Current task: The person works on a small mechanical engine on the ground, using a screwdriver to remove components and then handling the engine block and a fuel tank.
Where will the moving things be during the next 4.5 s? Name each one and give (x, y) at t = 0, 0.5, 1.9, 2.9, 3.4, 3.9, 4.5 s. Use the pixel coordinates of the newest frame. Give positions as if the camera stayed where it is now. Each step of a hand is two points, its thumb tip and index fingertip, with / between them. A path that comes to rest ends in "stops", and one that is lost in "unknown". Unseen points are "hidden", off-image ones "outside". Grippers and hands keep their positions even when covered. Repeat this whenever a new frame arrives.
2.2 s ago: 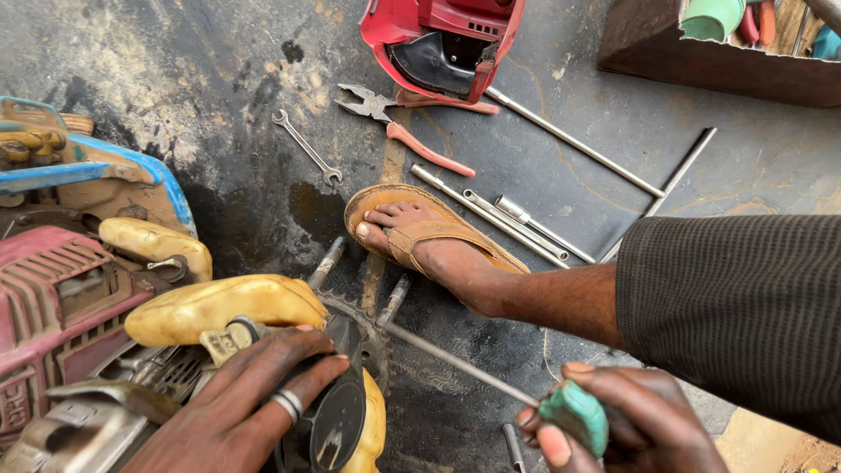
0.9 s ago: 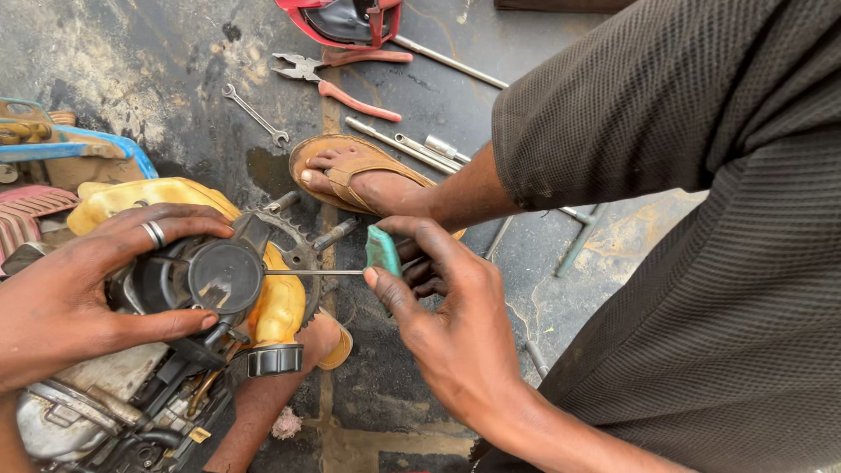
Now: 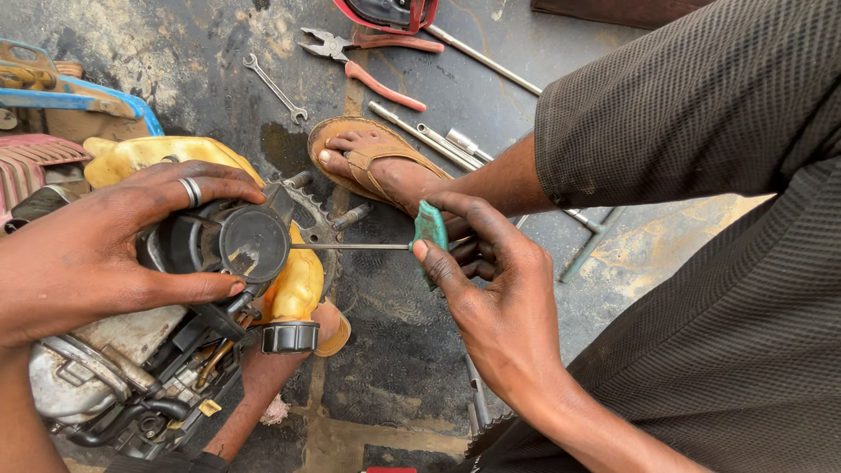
green T-handle screwdriver: (401, 247) (399, 242) (396, 234) (393, 234) (378, 211) (366, 215) (379, 237)
yellow fuel tank with black cap: (286, 230) (292, 230) (284, 235) (283, 236) (280, 239) (276, 268) (279, 279)
small metal engine: (142, 342) (143, 339) (129, 345) (124, 349) (122, 347) (126, 343) (120, 330)
right hand: (415, 253)/(427, 206) (418, 248)/(427, 198) (417, 232)/(428, 184) (410, 226)/(421, 185) (391, 235)/(378, 184) (415, 224)/(391, 202) (413, 248)/(420, 187)

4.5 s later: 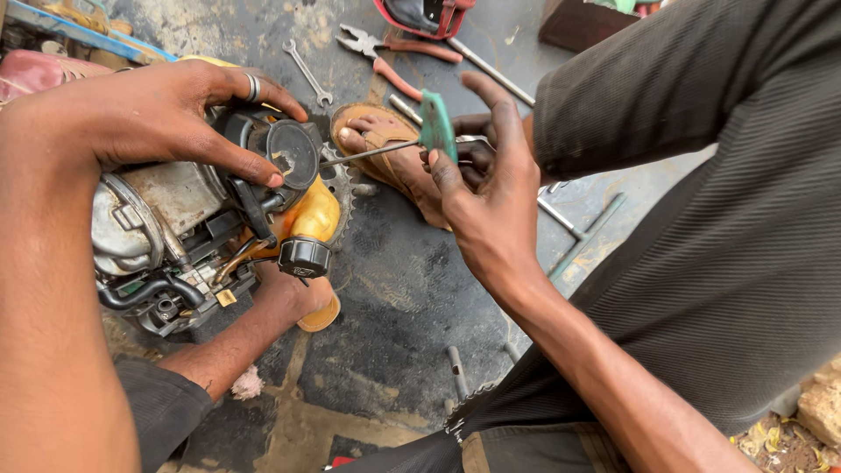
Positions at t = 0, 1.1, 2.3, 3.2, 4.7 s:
green T-handle screwdriver: (410, 143) (451, 100) hidden (479, 134) (479, 134)
black recoil starter cover: (273, 159) (272, 164) (253, 177) (249, 152) (274, 167)
yellow fuel tank with black cap: (313, 197) (307, 213) (271, 232) (298, 199) (302, 219)
small metal engine: (177, 210) (183, 210) (180, 220) (185, 200) (197, 211)
left hand: (275, 188)/(291, 121) (285, 192)/(298, 119) (212, 37)/(188, 20) (236, 65)/(196, 33) (238, 77)/(203, 46)
right hand: (436, 156)/(448, 104) (475, 94)/(473, 75) (275, 210)/(238, 135) (273, 178)/(268, 156) (315, 218)/(224, 128)

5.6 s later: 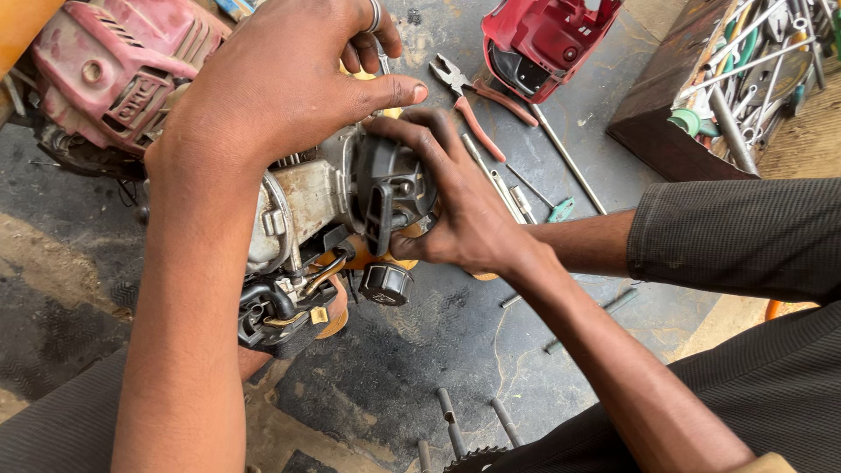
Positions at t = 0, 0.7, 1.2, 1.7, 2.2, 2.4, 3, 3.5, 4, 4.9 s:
black recoil starter cover: (394, 185) (386, 184) (388, 179) hidden hidden hidden hidden hidden hidden (409, 159)
yellow fuel tank with black cap: (388, 258) (385, 253) (366, 254) hidden hidden hidden hidden hidden hidden (373, 236)
small metal engine: (306, 204) (301, 201) (317, 209) (309, 155) (346, 121) (366, 106) (336, 125) (317, 125) (289, 138) (238, 162)
left hand: (417, 90)/(377, 45) (395, 93)/(370, 41) (362, 101)/(372, 72) (359, 88)/(370, 58) (386, 70)/(399, 37) (386, 68)/(399, 35) (369, 74)/(383, 41) (386, 49)/(402, 15) (386, 59)/(402, 28) (353, 63)/(372, 29)
right hand: (390, 254)/(373, 126) (387, 249)/(352, 139) (402, 249)/(362, 126) (415, 246)/(448, 116) (477, 218)/(493, 111) (512, 192)/(507, 124) (469, 225)/(466, 195) (439, 202)/(437, 183) (439, 189)/(434, 172) (420, 183)/(420, 170)

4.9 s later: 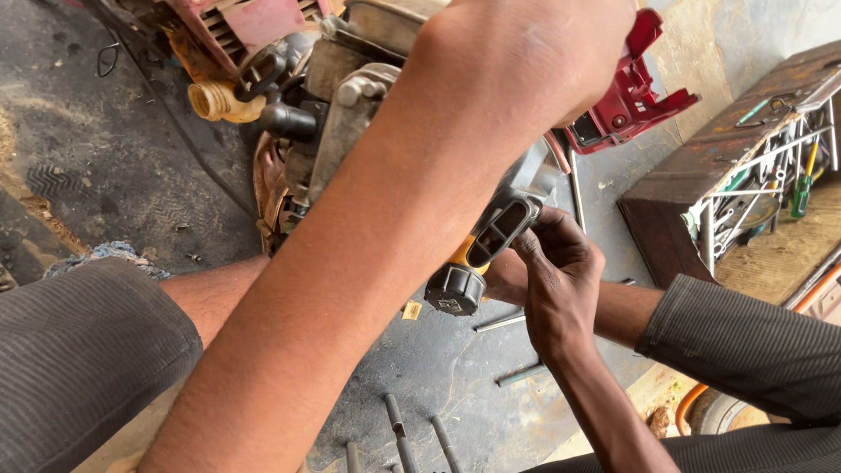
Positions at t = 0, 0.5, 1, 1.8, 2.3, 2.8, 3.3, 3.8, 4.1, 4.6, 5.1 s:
black recoil starter cover: (515, 200) (510, 186) (524, 172) (548, 188) (533, 184) (533, 184) (542, 187) (544, 188) (541, 187) (541, 190) (539, 195)
yellow fuel tank with black cap: (463, 263) (459, 252) (487, 245) (517, 250) (504, 249) (505, 245) (513, 248) (514, 250) (512, 249) (512, 250) (503, 262)
small metal engine: (355, 131) (350, 120) (437, 161) (470, 151) (459, 148) (459, 150) (469, 153) (474, 155) (472, 153) (473, 156) (469, 165)
left hand: (558, 105)/(581, 80) (550, 104)/(572, 79) (534, 87)/(556, 72) outside outside outside outside outside outside outside (528, 6)/outside
right hand: (518, 228)/(519, 213) (523, 221)/(527, 203) (521, 214)/(524, 202) (521, 201)/(509, 203) (517, 212)/(511, 205) (514, 211)/(508, 203) (517, 208)/(503, 201) (513, 211)/(501, 204) (519, 210)/(505, 207) (516, 208)/(505, 205) (479, 255)/(598, 149)

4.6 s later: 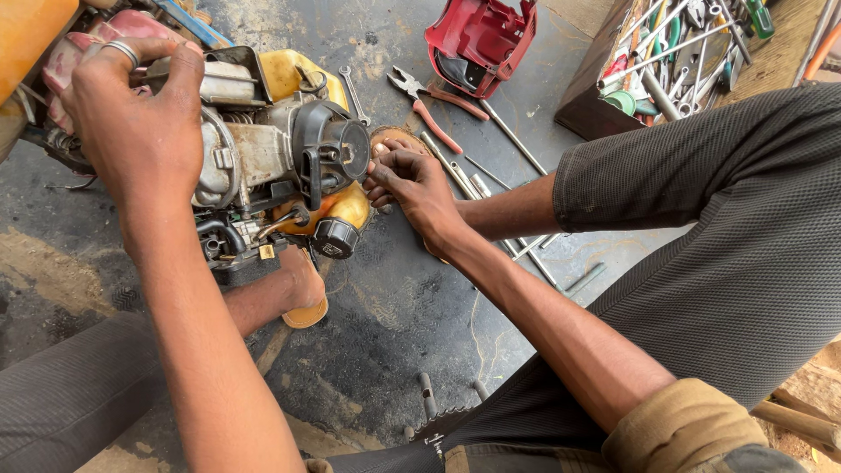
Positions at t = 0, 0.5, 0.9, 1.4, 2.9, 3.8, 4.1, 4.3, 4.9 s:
black recoil starter cover: (331, 147) (331, 151) (353, 147) (441, 101) (565, 145) hidden hidden hidden hidden
yellow fuel tank with black cap: (343, 198) (338, 210) (345, 208) (330, 191) hidden (321, 181) (311, 183) (304, 182) (301, 131)
small metal engine: (258, 154) (257, 161) (259, 157) (256, 161) hidden (241, 147) (238, 152) (234, 153) (206, 158)
left hand: (191, 52)/(177, 49) (191, 57)/(175, 54) (191, 58)/(174, 51) (186, 55)/(174, 66) unknown
right hand: (372, 167)/(368, 170) (336, 215)/(332, 100) (362, 204)/(331, 99) (464, 157)/(414, 50) (556, 176)/(586, 129) (506, 16)/outside (409, 106)/(373, 65) (393, 127)/(377, 86) (272, 56)/(282, 49)

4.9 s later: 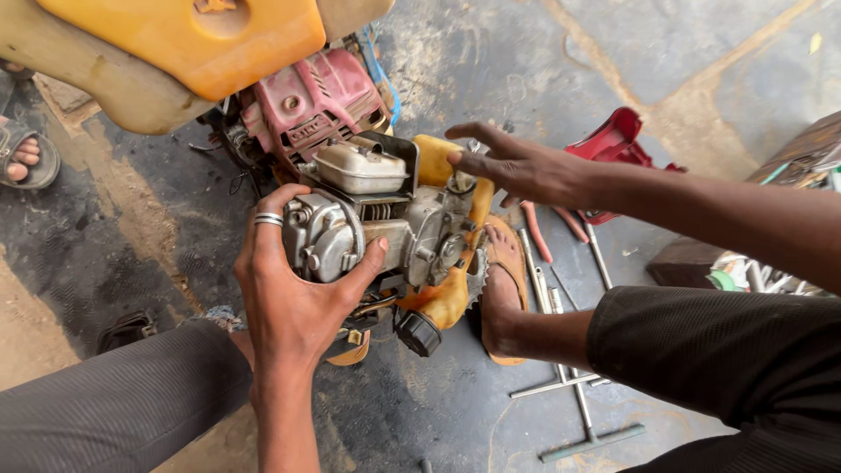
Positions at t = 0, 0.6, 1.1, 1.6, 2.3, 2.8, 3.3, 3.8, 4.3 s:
yellow fuel tank with black cap: (467, 243) (482, 251) (472, 233) (499, 234) (535, 255) (553, 258) (559, 262) (558, 256) (551, 248)
small metal engine: (374, 230) (368, 224) (348, 220) (348, 220) (371, 222) (375, 223) (380, 222) stops
left hand: (377, 243)/(307, 191) (370, 244)/(307, 195) (346, 226)/(283, 201) (349, 227)/(281, 208) (385, 246)/(304, 212) (386, 252)/(308, 214) (390, 253)/(312, 215) stops
right hand: (462, 161)/(455, 138) (457, 145)/(461, 168) (522, 207)/(476, 171) (524, 238)/(493, 134) (558, 247)/(546, 181) (578, 228)/(569, 207) (574, 222)/(561, 212) (576, 211)/(562, 201) (573, 205)/(562, 200)

